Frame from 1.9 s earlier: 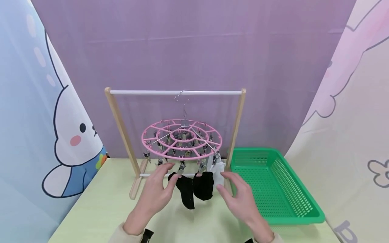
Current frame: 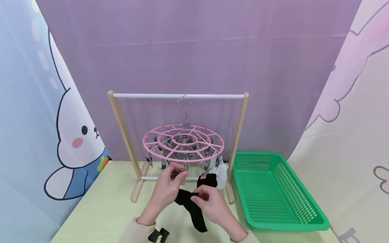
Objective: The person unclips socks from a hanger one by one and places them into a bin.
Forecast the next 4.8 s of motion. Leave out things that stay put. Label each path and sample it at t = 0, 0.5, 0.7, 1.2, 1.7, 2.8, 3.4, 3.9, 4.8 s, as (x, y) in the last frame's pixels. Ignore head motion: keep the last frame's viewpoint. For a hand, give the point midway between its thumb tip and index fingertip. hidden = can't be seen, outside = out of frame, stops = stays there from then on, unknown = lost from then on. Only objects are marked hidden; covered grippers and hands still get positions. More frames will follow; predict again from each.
black sock: (192, 207) (208, 207) (219, 199) (252, 184) (259, 196) (249, 208) stops
black sock: (208, 180) (208, 180) (208, 180) (208, 180) (208, 180) (208, 180) (208, 180) (187, 195) (191, 198)
left hand: (185, 173) (179, 171) (175, 169) (169, 166) (166, 166) (164, 166) (165, 165) (159, 168) (187, 172)
right hand: (190, 197) (206, 197) (218, 188) (255, 172) (263, 185) (232, 173) (197, 184) (194, 186) (193, 185)

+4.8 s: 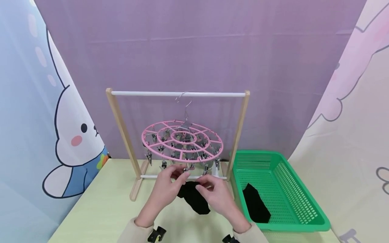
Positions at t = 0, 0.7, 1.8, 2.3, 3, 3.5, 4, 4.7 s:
black sock: (194, 197) (189, 200) (220, 196) (247, 188) (254, 194) (257, 201) (251, 204) (251, 204)
left hand: (187, 171) (187, 173) (174, 167) (170, 164) stops
right hand: (194, 185) (191, 189) (221, 183) (250, 169) (263, 186) (265, 195) (240, 181) (207, 183)

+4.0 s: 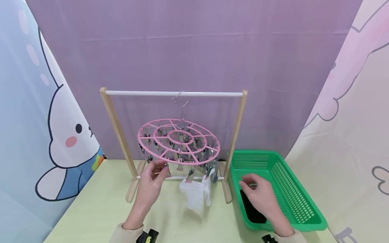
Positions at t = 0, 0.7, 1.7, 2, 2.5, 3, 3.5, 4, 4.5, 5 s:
white sock: (194, 194) (194, 194) (191, 196) (193, 199) (195, 203) (190, 202) (191, 205) (203, 198) (231, 189) (249, 188)
left hand: (166, 166) (166, 166) (161, 167) (179, 176) (190, 174) (188, 177) (184, 175) (177, 173) (168, 172) (160, 170)
right hand: (239, 181) (206, 184) (194, 188) (193, 189) (193, 191) (192, 191) (191, 195) (205, 190) (233, 178) (252, 176)

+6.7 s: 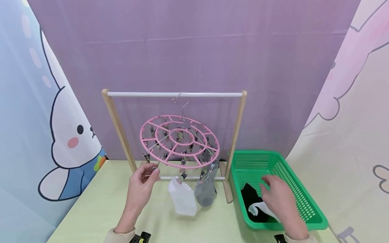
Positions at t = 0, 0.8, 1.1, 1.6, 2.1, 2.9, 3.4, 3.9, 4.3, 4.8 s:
white sock: (183, 197) (183, 197) (183, 197) (179, 195) (178, 196) (187, 202) (187, 202) (188, 203) (186, 205) (197, 208)
left hand: (157, 168) (158, 168) (158, 168) (159, 168) (159, 168) (178, 173) (183, 174) (182, 178) (180, 178) (173, 175)
right hand: (260, 183) (211, 181) (196, 185) (188, 189) (186, 190) (188, 187) (188, 187) (187, 189) (186, 193) (198, 196)

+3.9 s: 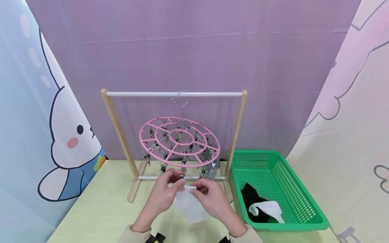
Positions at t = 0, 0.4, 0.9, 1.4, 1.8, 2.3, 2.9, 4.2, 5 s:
white sock: (191, 205) (188, 207) (200, 209) (219, 195) (236, 185) (255, 185) (261, 197) stops
gray sock: (209, 173) (209, 173) (209, 173) (209, 173) (209, 173) (209, 173) (209, 173) (209, 173) (189, 199)
left hand: (184, 178) (181, 178) (175, 176) (169, 175) (164, 173) (162, 172) (161, 172) (163, 172) (164, 173)
right hand: (188, 189) (187, 193) (199, 196) (223, 181) (242, 171) (259, 172) (267, 187) (209, 183) (195, 187)

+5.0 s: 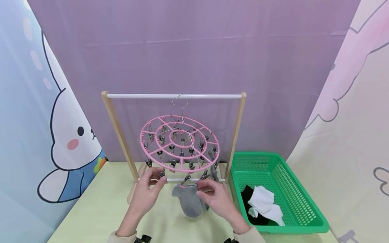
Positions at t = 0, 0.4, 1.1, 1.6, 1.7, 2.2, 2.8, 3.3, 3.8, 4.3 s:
gray sock: (188, 200) (189, 200) (194, 201) (198, 203) (198, 204) (196, 207) (190, 210) (187, 214) (194, 212) (208, 200)
left hand: (164, 174) (164, 174) (171, 181) (186, 178) (187, 178) (188, 182) (183, 183) (178, 182) (172, 179) (166, 176)
right hand: (195, 189) (192, 191) (194, 190) (194, 190) (193, 190) (191, 192) (185, 196) (183, 201) (191, 200) (211, 187)

